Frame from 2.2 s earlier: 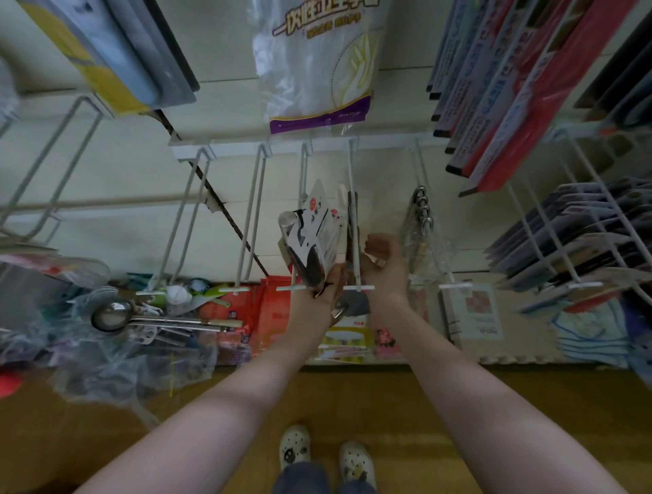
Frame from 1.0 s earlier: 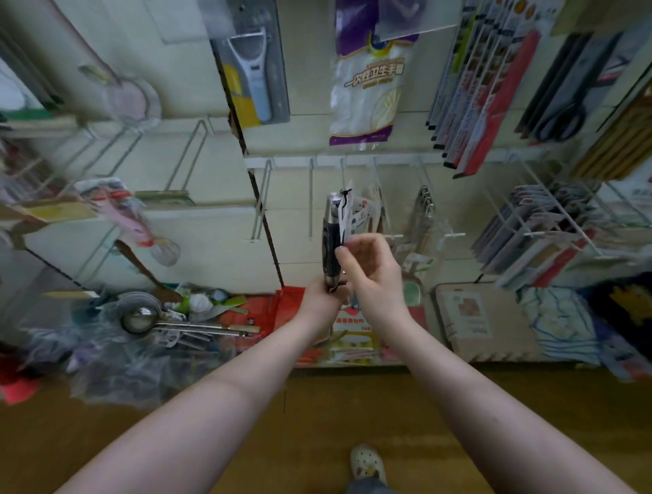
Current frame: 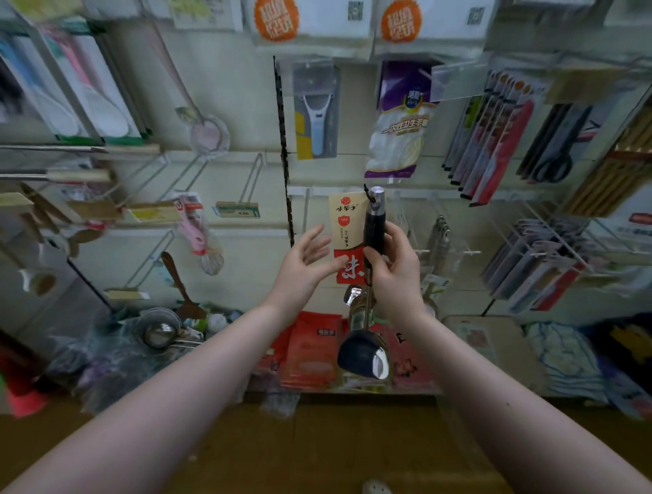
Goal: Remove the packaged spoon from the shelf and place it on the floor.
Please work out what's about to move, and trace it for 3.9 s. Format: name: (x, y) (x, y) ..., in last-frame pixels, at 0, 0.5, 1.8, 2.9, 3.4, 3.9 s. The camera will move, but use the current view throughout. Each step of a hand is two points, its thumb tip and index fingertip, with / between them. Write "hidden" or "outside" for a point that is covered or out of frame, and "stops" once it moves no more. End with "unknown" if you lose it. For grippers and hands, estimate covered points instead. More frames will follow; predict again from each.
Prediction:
black-handled spatula with red and tan card: (369, 280) (364, 290) (382, 286) (390, 279) (387, 272) (376, 261)
left hand: (347, 258)/(325, 222) (357, 234)/(365, 222) (368, 259)/(364, 265) (377, 256)/(375, 259) stops
right hand: (368, 248)/(370, 222) (365, 257)/(365, 230) (371, 283)/(368, 268) (381, 278)/(377, 267) (377, 271)/(374, 262) (373, 262)/(368, 258)

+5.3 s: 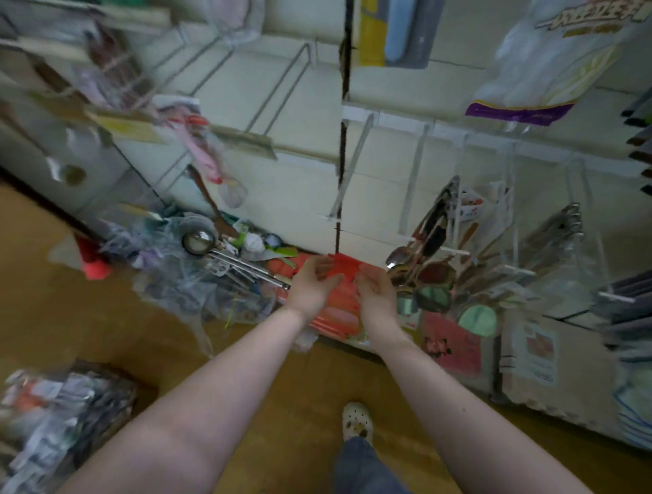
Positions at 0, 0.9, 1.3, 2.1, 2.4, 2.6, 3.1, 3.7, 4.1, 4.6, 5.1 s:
steel spatula in clear plastic sleeve: hidden (35, 460) (35, 460) (35, 460) (35, 460) (35, 460) (47, 465) (26, 477) outside outside outside
steel spatula with white label: hidden (24, 485) (24, 485) (24, 485) (24, 485) (24, 485) (23, 489) outside outside outside outside
left hand: (342, 275)/(332, 263) outside outside outside outside outside (11, 466)/(16, 470) (2, 471)/outside outside outside outside
right hand: (361, 273)/(359, 267) outside outside outside outside outside (7, 460)/(23, 448) outside/(3, 466) outside outside outside

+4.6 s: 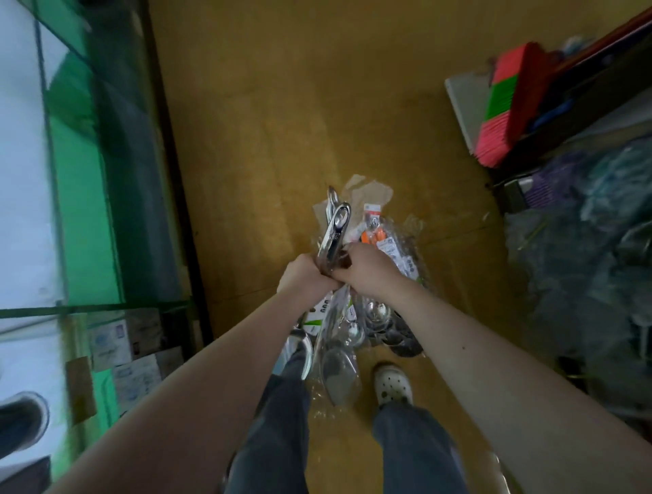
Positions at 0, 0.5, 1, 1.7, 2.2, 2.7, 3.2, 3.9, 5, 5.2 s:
steel spatula in clear plastic sleeve: (338, 304) (607, 410) hidden hidden hidden hidden hidden hidden hidden hidden
steel spatula with white label: (318, 290) (588, 396) hidden hidden hidden hidden hidden hidden hidden hidden
left hand: (336, 285)/(329, 281) outside/(631, 364) unknown
right hand: (324, 267)/(335, 271) outside unknown

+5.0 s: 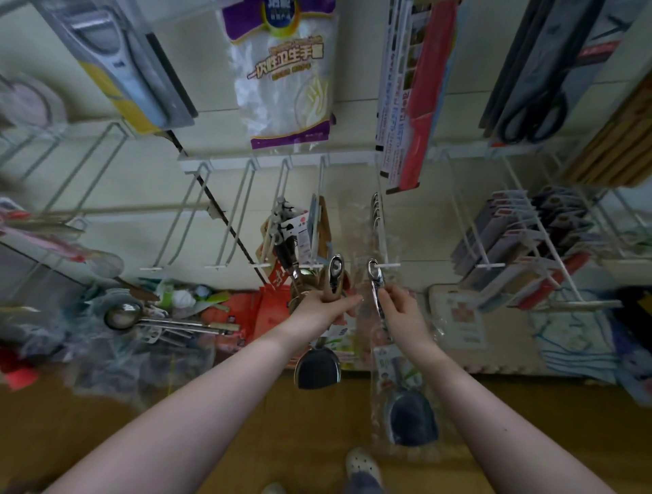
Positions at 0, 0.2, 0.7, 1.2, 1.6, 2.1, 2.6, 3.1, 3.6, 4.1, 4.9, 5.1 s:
steel spatula in clear plastic sleeve: (392, 346) (399, 343) (394, 326) (383, 289) (378, 261) (374, 262) (374, 262) (374, 262) (374, 262) (374, 262) (374, 262) hidden
steel spatula with white label: (327, 321) (334, 321) (335, 325) (333, 313) (335, 315) (347, 318) (352, 339) (382, 338) (387, 325) (383, 317) (375, 282) (375, 277)
left hand: (361, 294)/(355, 314) (369, 297)/(364, 312) (371, 300)/(369, 314) (368, 285)/(365, 295) (374, 284)/(366, 293) (386, 301)/(388, 309) (366, 346)/(371, 317) (338, 303)/(337, 294) (337, 292)/(338, 289) (349, 288)/(349, 284) (342, 285)/(342, 281) (332, 287)/(332, 283)
right hand: (377, 289)/(372, 287) (385, 287)/(380, 286) (386, 277)/(379, 276) (384, 251)/(386, 250) (386, 246)/(383, 243) (410, 271)/(408, 266) (356, 306)/(351, 292) (379, 300)/(372, 289) (387, 275)/(379, 273) (382, 269)/(376, 270) (386, 258)/(379, 250) (387, 251)/(390, 245)

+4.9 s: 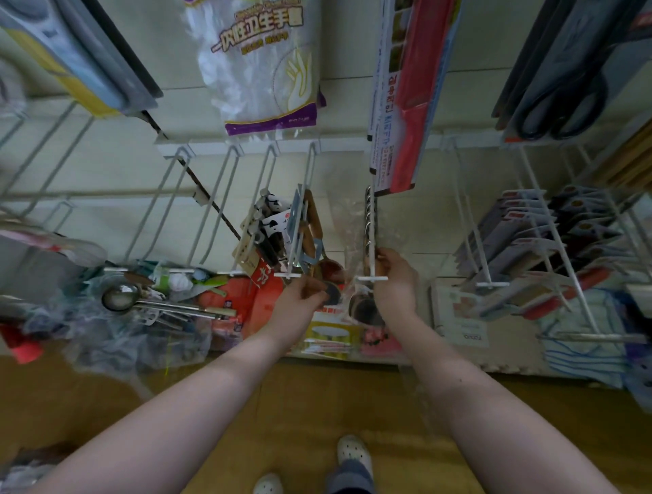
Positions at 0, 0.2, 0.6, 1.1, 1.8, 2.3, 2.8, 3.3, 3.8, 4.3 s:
orange-handled ladle in plastic wrap: hidden hidden hidden (10, 486) (10, 486) (10, 486) (10, 486) (10, 486) (12, 484) outside
left hand: (326, 293)/(327, 288) (315, 295)/(316, 289) (278, 303)/(282, 303) (35, 438)/(26, 444) outside outside outside outside outside outside
right hand: (378, 262)/(371, 253) (379, 254)/(383, 248) (328, 287)/(328, 288) (38, 419)/(51, 414) outside outside outside outside outside/(1, 475) outside

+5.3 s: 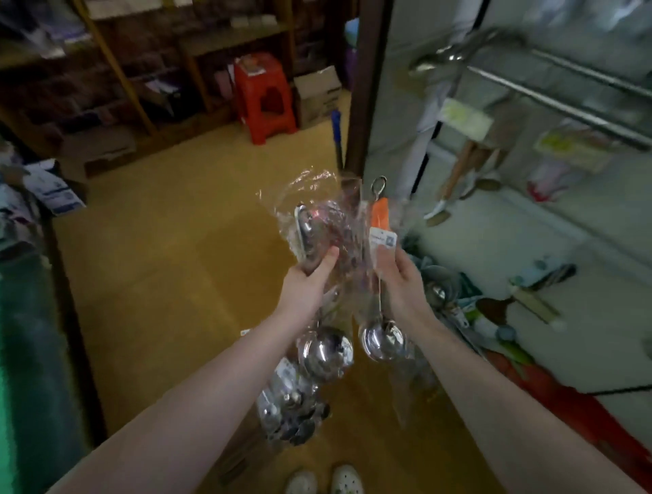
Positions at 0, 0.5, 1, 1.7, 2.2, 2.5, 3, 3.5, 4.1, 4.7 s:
steel ladle in clear plastic bag: (316, 290) (472, 257) outside hidden hidden outside outside outside outside outside
orange-handled ladle in plastic wrap: (382, 270) (598, 285) outside hidden hidden hidden outside outside outside outside
left hand: (335, 246)/(318, 276) (569, 200)/(558, 210) outside unknown
right hand: (372, 236)/(363, 254) (638, 232)/(622, 245) outside unknown

